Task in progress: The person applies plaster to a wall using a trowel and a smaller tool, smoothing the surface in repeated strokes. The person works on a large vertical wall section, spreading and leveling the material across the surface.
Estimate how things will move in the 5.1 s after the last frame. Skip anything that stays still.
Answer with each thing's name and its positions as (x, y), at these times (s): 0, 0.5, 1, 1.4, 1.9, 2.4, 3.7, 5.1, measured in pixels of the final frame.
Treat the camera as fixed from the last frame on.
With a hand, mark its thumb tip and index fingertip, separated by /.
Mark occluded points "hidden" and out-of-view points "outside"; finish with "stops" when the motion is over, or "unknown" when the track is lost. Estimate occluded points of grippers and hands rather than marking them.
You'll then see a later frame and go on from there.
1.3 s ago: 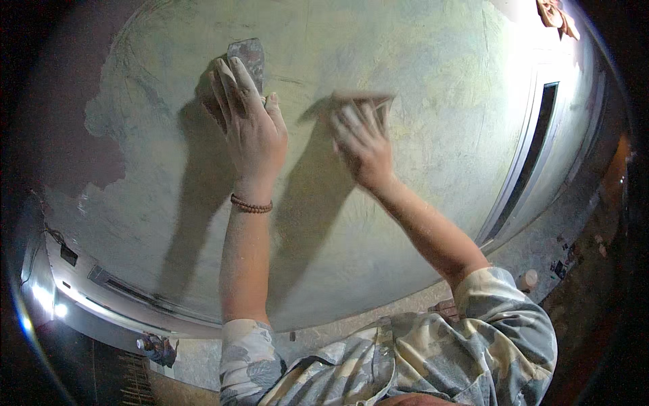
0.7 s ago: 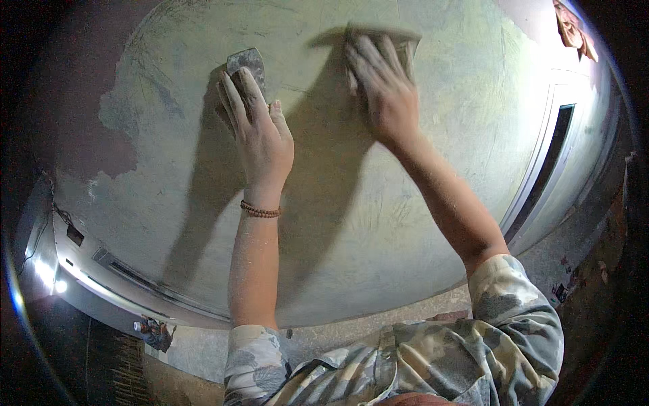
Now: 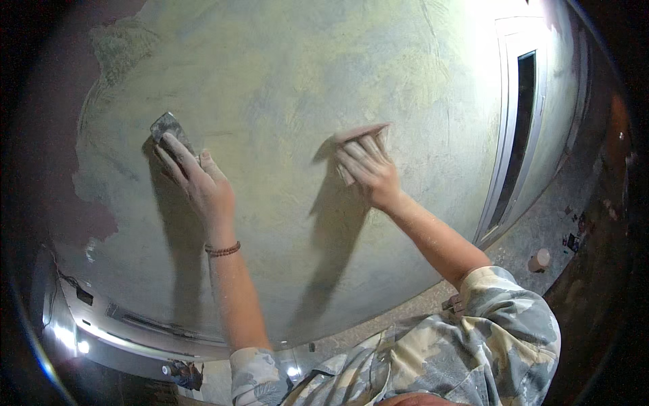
flat rectangular smoothing pad: (362, 141) (447, 82) (440, 62) (432, 67) (397, 82) (401, 70) (326, 60) outside
left hand: (202, 150)/(163, 137) (203, 151)/(163, 138) (200, 153)/(163, 139) (200, 152)/(165, 137) (200, 154)/(165, 138) (201, 155)/(164, 141) (210, 154)/(170, 139) (217, 157)/(178, 135)
right hand: (343, 151)/(334, 129) (406, 107)/(411, 87) (404, 98)/(409, 75) (398, 104)/(407, 80) (389, 103)/(392, 77) (396, 75)/(387, 53) (317, 84)/(302, 66) (206, 10)/outside

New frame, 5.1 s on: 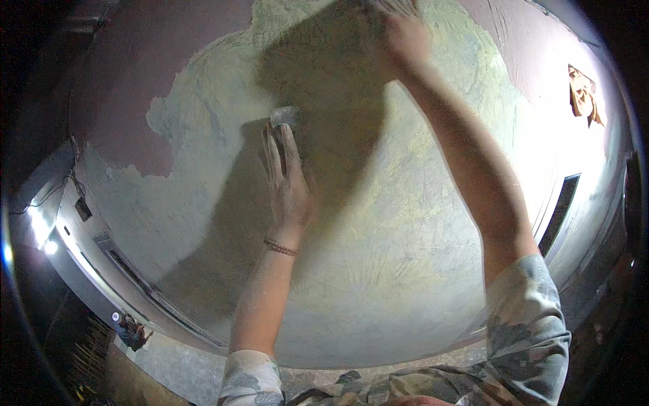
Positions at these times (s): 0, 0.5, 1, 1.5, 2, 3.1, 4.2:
small metal scraper: (286, 124) (288, 131) (252, 156) (249, 158) (252, 158) (244, 156) (239, 160)
flat rectangular smoothing pad: (388, 5) (329, 38) (308, 88) (313, 79) (378, 101) (425, 145) (430, 227)
left hand: (302, 163)/(283, 126) (303, 163)/(280, 130) (273, 183)/(251, 156) (275, 184)/(247, 159) (275, 183)/(246, 158) (271, 180)/(242, 156) (264, 182)/(235, 158)
right hand: (358, 36)/(352, 13) (336, 74)/(323, 46) (312, 111)/(292, 89) (320, 114)/(298, 88) (368, 136)/(355, 111) (390, 193)/(392, 170) (411, 230)/(415, 214)

